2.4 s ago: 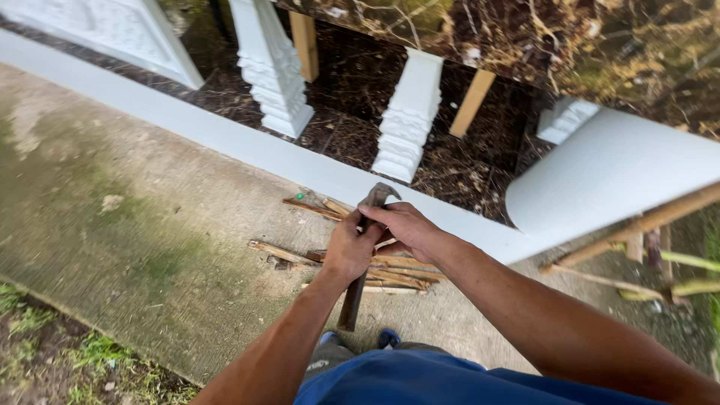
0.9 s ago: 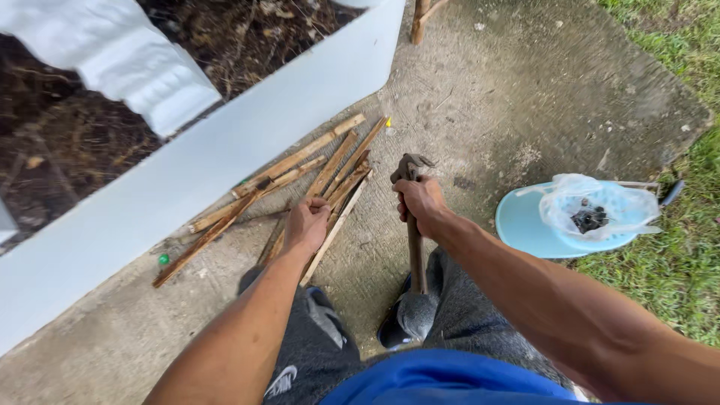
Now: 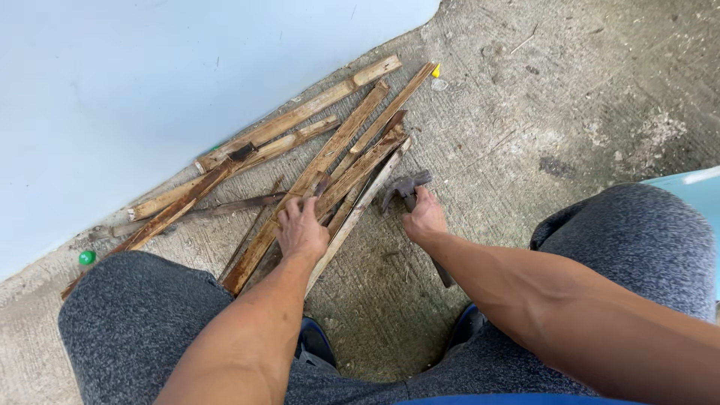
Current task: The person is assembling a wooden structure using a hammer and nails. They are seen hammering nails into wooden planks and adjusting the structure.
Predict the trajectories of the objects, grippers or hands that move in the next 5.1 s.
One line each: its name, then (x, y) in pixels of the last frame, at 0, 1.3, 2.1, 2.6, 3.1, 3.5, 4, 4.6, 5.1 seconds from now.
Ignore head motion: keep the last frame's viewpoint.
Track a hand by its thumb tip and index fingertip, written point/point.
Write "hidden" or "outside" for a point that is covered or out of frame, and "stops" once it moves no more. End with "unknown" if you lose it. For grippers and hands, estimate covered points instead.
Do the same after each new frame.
claw hammer: (423, 223) (452, 233) (460, 217) (459, 207) (471, 205) (461, 217) (445, 215) (445, 219) (428, 213)
split bamboo slat: (353, 218) (323, 213) (327, 220) (360, 180) (334, 152) (258, 188) (251, 177) (244, 175) (231, 144)
left hand: (322, 233)/(312, 201) (356, 210)/(343, 193) (358, 215)/(349, 199) (371, 199)/(359, 189) (359, 173)/(348, 169) (301, 179)/(275, 181) (303, 180)/(272, 180) (273, 162)/(277, 166) (242, 122)/(259, 141)
right hand: (408, 216)/(417, 191) (449, 194)/(441, 207) (441, 167)/(444, 193) (460, 161)/(450, 184) (475, 159)/(463, 180) (462, 175)/(449, 195) (437, 170)/(434, 191) (442, 184)/(443, 192) (428, 225)/(427, 221)

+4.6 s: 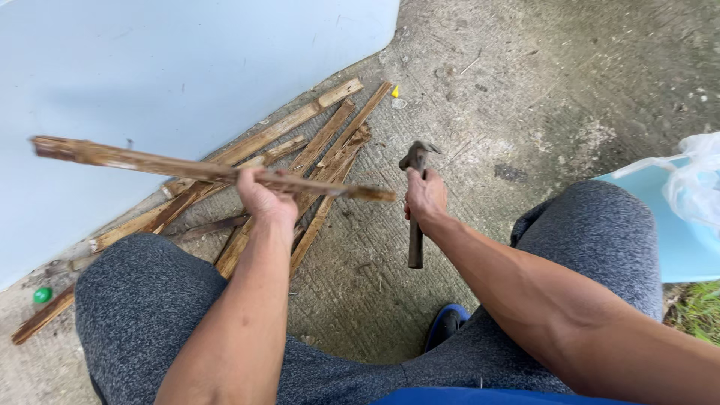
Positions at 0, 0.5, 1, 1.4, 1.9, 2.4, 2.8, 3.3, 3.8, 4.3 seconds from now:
claw hammer: (417, 204) (403, 200) (402, 239) (397, 240) (401, 218) (381, 207) (400, 204) (405, 192) (429, 135) (427, 133)
split bamboo slat: (231, 175) (219, 144) (255, 112) (236, 114) (222, 138) (322, 146) (318, 151) (324, 149) (321, 147) (327, 142)
left hand: (257, 162)/(261, 165) (227, 124)/(244, 141) (252, 70)/(272, 108) (237, 73)/(263, 111) (241, 113)/(251, 134) (346, 178)/(338, 180) (332, 174)/(334, 175) (334, 169)/(333, 186) (319, 151)/(305, 186) (316, 151)/(304, 186)
right hand: (412, 172)/(413, 180) (403, 211)/(402, 208) (389, 244)/(392, 246) (379, 243)/(379, 242) (378, 217)/(377, 206) (367, 220)/(368, 211) (370, 193)/(377, 186) (375, 176)/(377, 178) (402, 131)/(404, 138) (400, 136)/(399, 142)

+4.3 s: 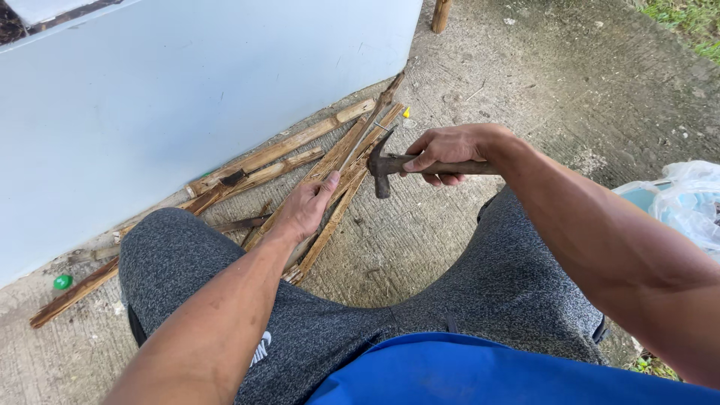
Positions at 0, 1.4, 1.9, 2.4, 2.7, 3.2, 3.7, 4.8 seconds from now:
claw hammer: (432, 166) (418, 164) (417, 155) (420, 204) (411, 227) (413, 217) (395, 246) (388, 239)
split bamboo slat: (341, 171) (331, 176) (335, 177) (341, 196) (345, 204) (336, 201) (318, 179) (344, 198)
left hand: (331, 178)/(317, 210) (322, 182)/(320, 221) (327, 186)/(323, 223) (337, 193)/(321, 231) (343, 199)/(327, 237) (329, 192)/(335, 233) (337, 193)/(332, 208) (360, 216)/(352, 228)
right hand: (408, 167)/(406, 174) (395, 166)/(398, 175) (397, 154)/(402, 166) (388, 190)/(388, 204) (384, 201)/(382, 213) (381, 191)/(376, 214) (363, 226)/(371, 242) (374, 242)/(386, 246)

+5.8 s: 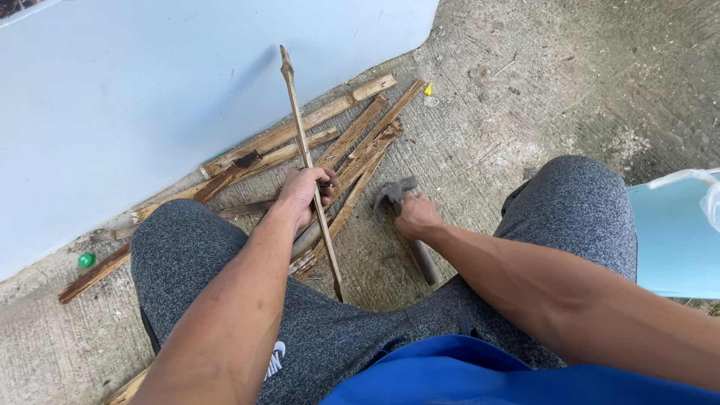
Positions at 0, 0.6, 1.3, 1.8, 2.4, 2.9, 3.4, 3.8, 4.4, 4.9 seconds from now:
claw hammer: (412, 230) (486, 205) stops
split bamboo slat: (309, 171) (353, 168) (384, 190) (385, 196) (431, 176) (634, 143) outside outside (707, 115) (674, 135)
left hand: (327, 177)/(332, 178) (323, 163)/(337, 191) (309, 264)/(308, 266) (335, 212)/(332, 219) (420, 173)/(415, 195) (700, 137)/(677, 149) outside outside outside/(715, 129) (705, 134)/(691, 142)
right hand: (405, 219)/(404, 204) (360, 212)/(354, 203) (391, 206)/(402, 201) (382, 241)/(399, 237) (427, 200)/(415, 221) (629, 134)/(592, 131) (695, 119)/(684, 115) outside outside outside

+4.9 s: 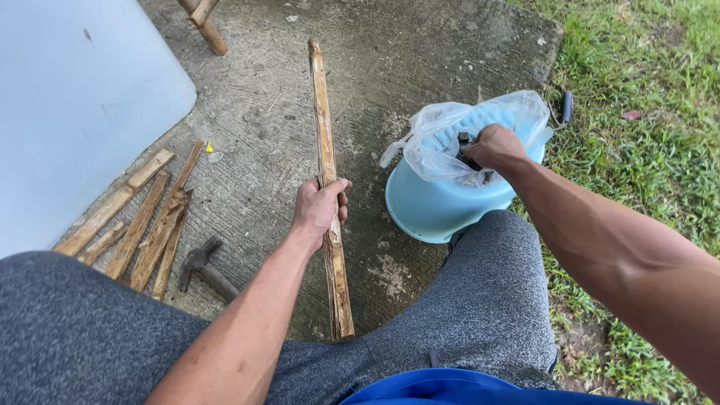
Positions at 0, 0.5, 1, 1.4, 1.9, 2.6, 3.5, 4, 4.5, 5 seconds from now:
claw hammer: (223, 286) (223, 286) (223, 286) (223, 286) (223, 286) (273, 301) (352, 238) outside outside outside
split bamboo slat: (328, 189) (321, 191) (305, 198) (274, 196) (243, 230) (228, 231) (202, 159) outside hidden outside
small metal nail: hidden (471, 140) (335, 190) (296, 197) (265, 217) (250, 225) hidden hidden hidden outside
left hand: (345, 182)/(347, 188) (340, 186)/(338, 193) (322, 189)/(324, 200) (294, 200)/(295, 201) (256, 215)/(262, 220) (246, 228)/(246, 233) (234, 161)/(234, 173) outside unknown
right hand: (469, 153)/(479, 152) (474, 130)/(477, 131) (342, 178)/(343, 179) (304, 193)/(305, 192) (269, 205)/(273, 210) (255, 309)/(269, 303) (328, 227)/(329, 238) outside unknown

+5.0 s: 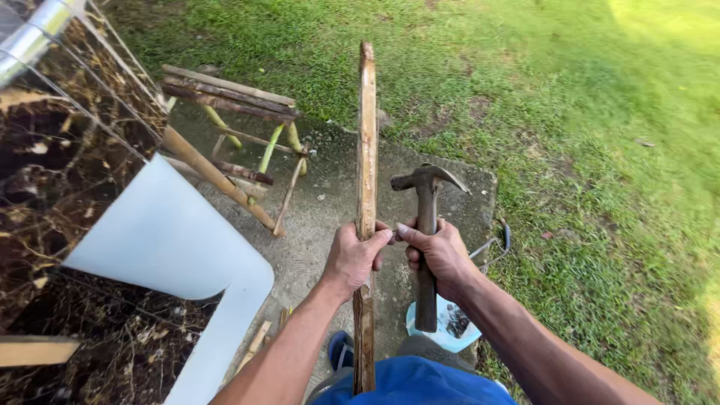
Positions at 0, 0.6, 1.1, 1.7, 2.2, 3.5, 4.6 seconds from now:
claw hammer: (426, 245) (406, 89) (378, 15) outside outside outside outside
split bamboo slat: (366, 218) (347, 104) (332, 53) (281, 8) (262, 3) outside outside
small metal nail: (395, 233) (373, 115) (355, 60) (302, 13) (282, 7) outside outside
left hand: (387, 231)/(387, 235) (367, 104)/(367, 112) (355, 59)/(354, 65) (300, 12)/(302, 18) (280, 6)/(282, 10) outside outside
right hand: (399, 227)/(405, 228) (383, 115)/(381, 114) (359, 50)/(359, 56) (302, 6)/(306, 12) (283, 0)/(284, 5) outside outside

